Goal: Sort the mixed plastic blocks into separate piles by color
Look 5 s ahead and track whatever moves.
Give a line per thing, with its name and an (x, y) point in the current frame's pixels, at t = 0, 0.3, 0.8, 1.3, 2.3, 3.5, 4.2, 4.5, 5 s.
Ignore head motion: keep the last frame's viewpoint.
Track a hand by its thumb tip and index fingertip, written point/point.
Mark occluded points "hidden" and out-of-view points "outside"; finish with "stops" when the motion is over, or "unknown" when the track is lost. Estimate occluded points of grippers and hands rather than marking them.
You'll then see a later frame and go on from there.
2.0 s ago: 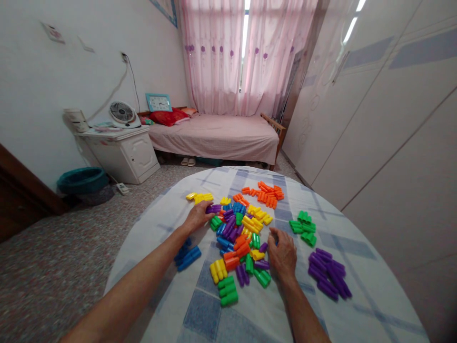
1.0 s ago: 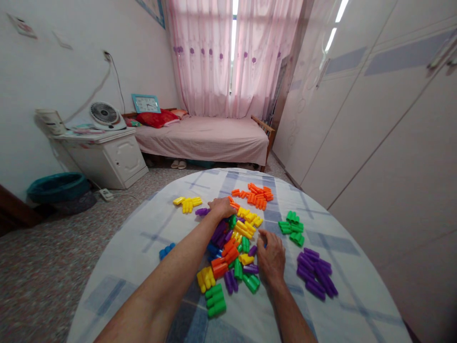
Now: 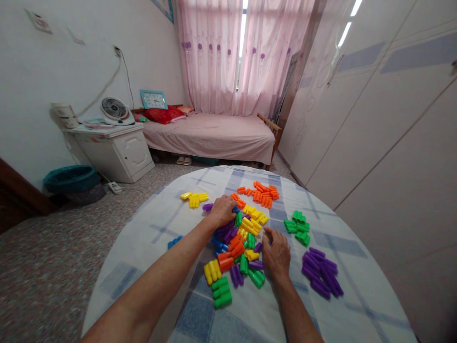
blue block: (235, 209) (233, 206) (182, 234) (177, 235) stops
purple block: (208, 207) (208, 207) (208, 207) (208, 207) (193, 215) (194, 217) (215, 207) stops
left hand: (233, 213)/(236, 209) (232, 208)/(233, 203) (185, 235)/(190, 228) (183, 245)/(187, 232) (188, 219)/(189, 211) (197, 220)/(196, 214) (217, 210)/(217, 206) (213, 213)/(213, 209) (214, 212)/(215, 208)

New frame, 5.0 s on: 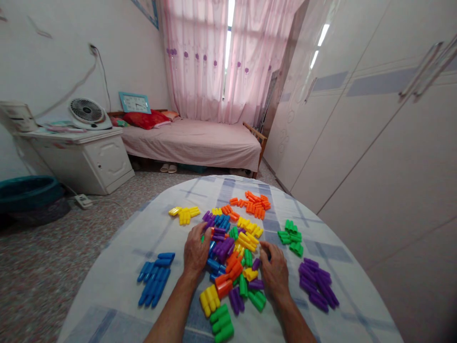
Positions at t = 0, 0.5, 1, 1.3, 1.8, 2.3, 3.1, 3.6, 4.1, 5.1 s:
orange block: (233, 215) (233, 215) (234, 213) (256, 200) hidden hidden hidden hidden hidden hidden
small orange block: (226, 210) (226, 210) (226, 210) (226, 210) (226, 210) (241, 197) hidden hidden hidden hidden
left hand: (209, 229)/(209, 224) (207, 229)/(210, 225) (207, 228)/(209, 225) (207, 228)/(209, 225) (207, 229)/(209, 225) (207, 228)/(209, 225) (207, 228)/(209, 225) (206, 227)/(210, 225) (203, 228)/(206, 223) (214, 223)/(211, 215)
right hand: (264, 251)/(260, 245) (258, 229)/(255, 223) (232, 218)/(235, 213) (253, 204)/(255, 199) (234, 210)/(228, 201) (241, 202)/(240, 197) (236, 203)/(233, 201) (220, 213)/(216, 209) (264, 236)/(263, 228) (268, 249)/(264, 242)

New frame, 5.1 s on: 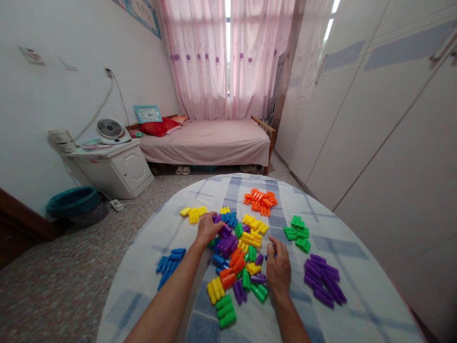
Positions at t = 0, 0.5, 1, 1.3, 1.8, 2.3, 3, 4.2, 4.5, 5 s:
small yellow block: (226, 211) (225, 210) (221, 215) (195, 202) (192, 207) stops
yellow block: (249, 220) (249, 220) (249, 220) (249, 220) (249, 220) (249, 218) hidden (215, 208) stops
left hand: (220, 222)/(217, 214) (221, 213)/(227, 207) (218, 219)/(224, 210) (195, 209)/(197, 201) (241, 221)/(246, 215) (242, 219)/(248, 214) (218, 207)/(222, 201) (215, 207)/(216, 203) (258, 228)/(261, 218) (260, 227)/(263, 216)

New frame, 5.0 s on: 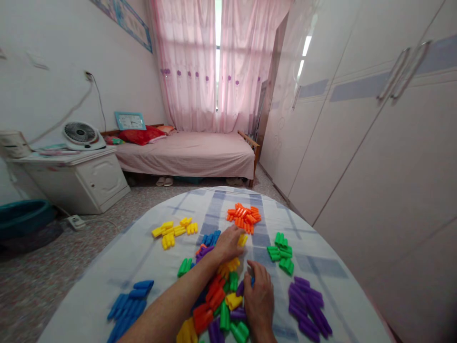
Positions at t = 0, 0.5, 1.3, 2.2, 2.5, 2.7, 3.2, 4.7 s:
yellow block: (242, 240) (230, 233) (222, 225) hidden hidden hidden hidden hidden
small yellow block: hidden (233, 249) (250, 269) (252, 269) (245, 265) (211, 228) (185, 234) hidden
left hand: (242, 247)/(246, 234) (234, 237)/(232, 225) (224, 231)/(221, 221) (247, 274)/(255, 266) (239, 262)/(240, 259) (209, 230)/(209, 230) (188, 236)/(189, 230) outside/(193, 331)

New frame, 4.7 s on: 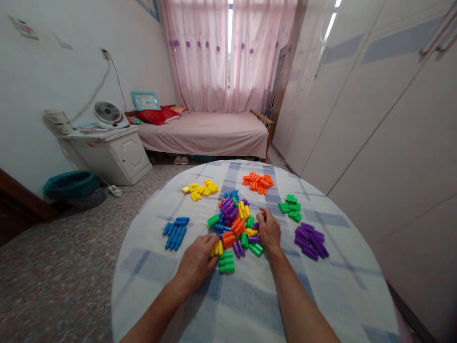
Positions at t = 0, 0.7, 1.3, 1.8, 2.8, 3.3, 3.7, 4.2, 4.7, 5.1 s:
three-tube yellow block: (217, 248) (197, 188) hidden hidden hidden hidden hidden hidden hidden hidden
yellow block: (241, 210) (241, 210) (244, 210) (204, 196) (191, 206) (191, 206) (191, 206) (192, 203) (195, 196) (194, 198)
yellow block: (246, 212) (246, 212) (246, 212) (246, 212) (248, 214) (248, 215) (201, 189) (196, 195) hidden hidden
left hand: (214, 258)/(222, 246) (206, 195)/(202, 188) (244, 213)/(249, 208) (205, 189)/(203, 186) (246, 215)/(248, 213) (248, 214)/(250, 211) (204, 189)/(202, 187) (193, 212)/(190, 199) (195, 200)/(191, 188) (226, 210)/(226, 206)

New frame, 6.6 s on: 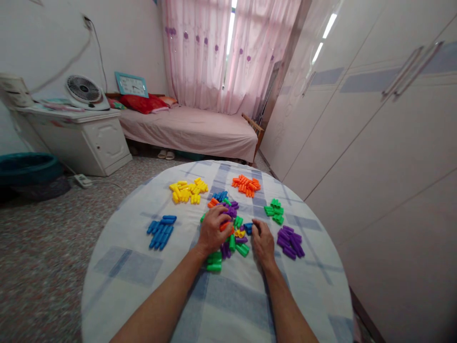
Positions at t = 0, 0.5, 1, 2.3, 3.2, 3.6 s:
left hand: (231, 223)/(231, 221) (244, 238)/(239, 233) (243, 233)/(241, 229) (212, 209)/(216, 207) stops
right hand: (256, 227)/(253, 221) (255, 227)/(252, 221) (251, 228)/(250, 221) (249, 230)/(248, 220) (241, 241)/(234, 236) (247, 236)/(242, 233)

